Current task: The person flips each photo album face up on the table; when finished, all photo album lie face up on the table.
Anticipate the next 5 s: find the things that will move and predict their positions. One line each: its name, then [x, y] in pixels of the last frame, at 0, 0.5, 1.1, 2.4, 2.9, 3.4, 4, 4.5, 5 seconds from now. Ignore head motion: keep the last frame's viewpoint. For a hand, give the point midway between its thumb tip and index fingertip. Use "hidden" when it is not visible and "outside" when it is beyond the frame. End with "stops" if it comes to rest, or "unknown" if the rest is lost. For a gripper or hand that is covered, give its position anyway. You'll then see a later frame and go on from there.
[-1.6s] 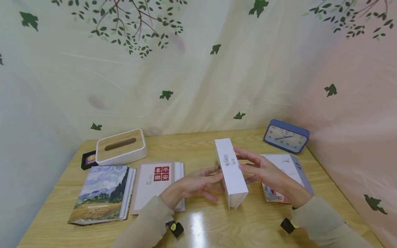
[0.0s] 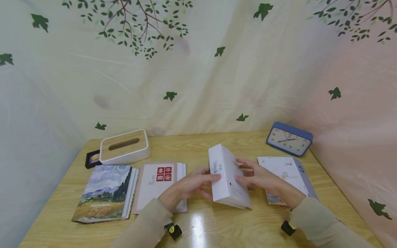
left hand: [222, 175] [217, 176] [212, 176] [208, 169] [229, 160] [259, 170] [275, 183] [271, 184] [270, 184]
right hand: [236, 166] [239, 166] [238, 169] [241, 166] [264, 155] [297, 154] [305, 166] [303, 170] [302, 170]

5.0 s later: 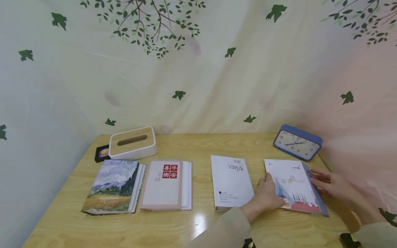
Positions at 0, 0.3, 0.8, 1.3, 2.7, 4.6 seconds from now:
illustrated photo album with blue spine: [293, 185] [294, 186] [294, 185] [295, 184] [301, 175] [293, 177]
left hand: [276, 187] [277, 187] [278, 187] [278, 187] [295, 179] [294, 175]
right hand: [310, 174] [312, 175] [311, 175] [312, 174] [311, 159] [297, 170]

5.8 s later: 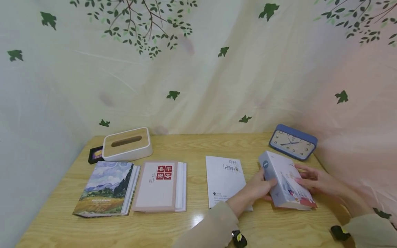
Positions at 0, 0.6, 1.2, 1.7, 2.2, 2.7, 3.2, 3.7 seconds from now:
left hand: [275, 172] [272, 175] [272, 175] [272, 176] [272, 175] [270, 173] [266, 173] unknown

